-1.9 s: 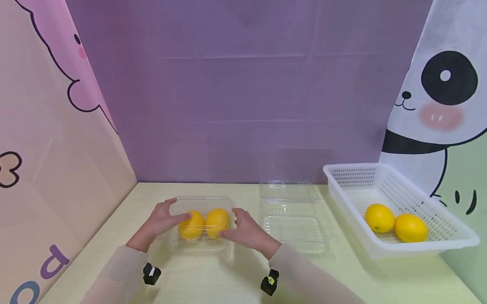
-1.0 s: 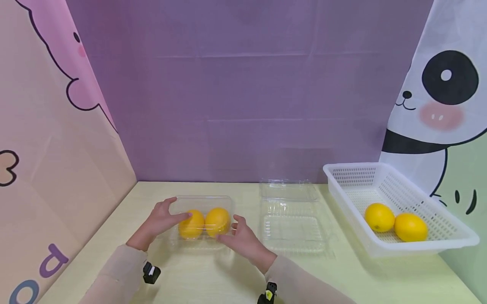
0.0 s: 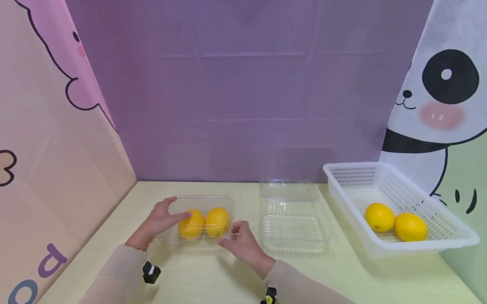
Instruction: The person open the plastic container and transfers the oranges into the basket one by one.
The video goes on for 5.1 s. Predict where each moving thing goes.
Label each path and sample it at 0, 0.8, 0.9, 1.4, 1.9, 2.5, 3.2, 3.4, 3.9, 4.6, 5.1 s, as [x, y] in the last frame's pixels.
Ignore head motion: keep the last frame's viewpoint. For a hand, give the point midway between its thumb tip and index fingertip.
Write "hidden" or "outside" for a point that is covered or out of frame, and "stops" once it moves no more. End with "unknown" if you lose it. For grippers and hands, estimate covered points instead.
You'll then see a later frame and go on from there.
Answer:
left hand: [179, 205] [178, 205] [179, 205] [174, 204] [167, 209] [164, 217] [163, 226] [164, 226] [161, 232] stops

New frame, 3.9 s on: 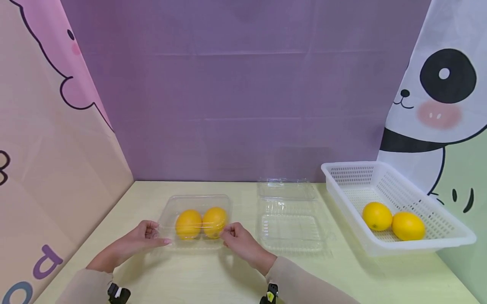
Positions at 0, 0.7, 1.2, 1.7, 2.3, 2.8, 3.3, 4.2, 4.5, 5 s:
left hand: [158, 232] [156, 235] [157, 234] [159, 224] [171, 223] [172, 222] [172, 217] [169, 201] [168, 197] [168, 181]

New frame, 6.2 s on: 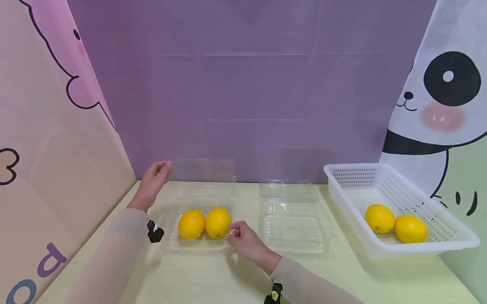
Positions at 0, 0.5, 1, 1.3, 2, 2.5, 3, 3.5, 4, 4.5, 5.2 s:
left hand: [166, 162] [168, 160] [172, 164] [173, 168] [177, 177] [179, 182] [179, 185] [179, 187] [174, 191] [171, 201] [166, 210]

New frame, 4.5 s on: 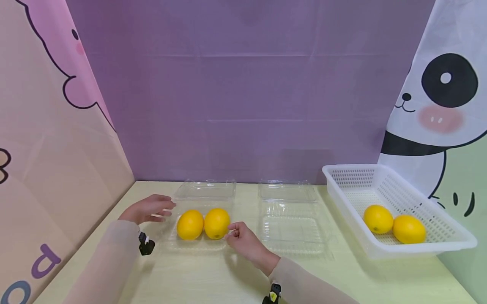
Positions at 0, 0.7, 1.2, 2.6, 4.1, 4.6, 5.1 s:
left hand: [169, 201] [165, 211] stops
right hand: [220, 231] [220, 231] [221, 230] [221, 211] [208, 212] [207, 215] [205, 218]

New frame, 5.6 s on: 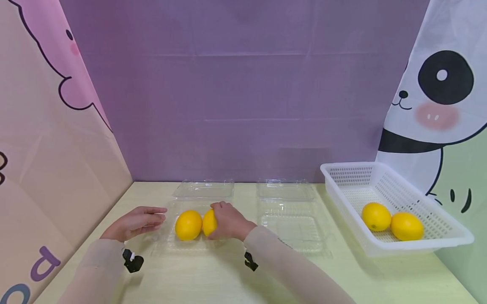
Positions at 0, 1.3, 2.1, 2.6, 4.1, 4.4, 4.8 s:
orange: [214, 222] [213, 215] [219, 205] [227, 201] [269, 192] [279, 188] [296, 182]
right hand: [204, 220] [203, 213] [210, 202] [218, 198] [258, 191] [268, 187] [285, 182]

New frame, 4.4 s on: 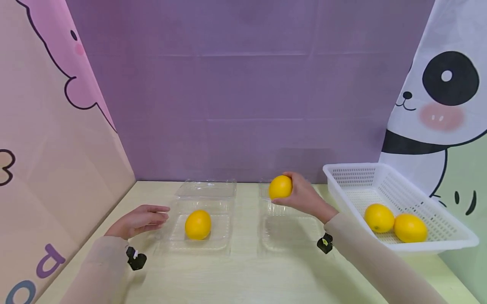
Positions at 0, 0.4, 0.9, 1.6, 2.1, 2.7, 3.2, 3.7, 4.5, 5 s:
orange: [282, 188] [298, 183] [316, 178] [333, 174] [341, 172] [346, 174] [351, 177] [354, 182] [374, 199] [374, 199]
right hand: [270, 187] [288, 182] [304, 176] [320, 171] [328, 169] [334, 171] [338, 173] [341, 180] [337, 176] [324, 173]

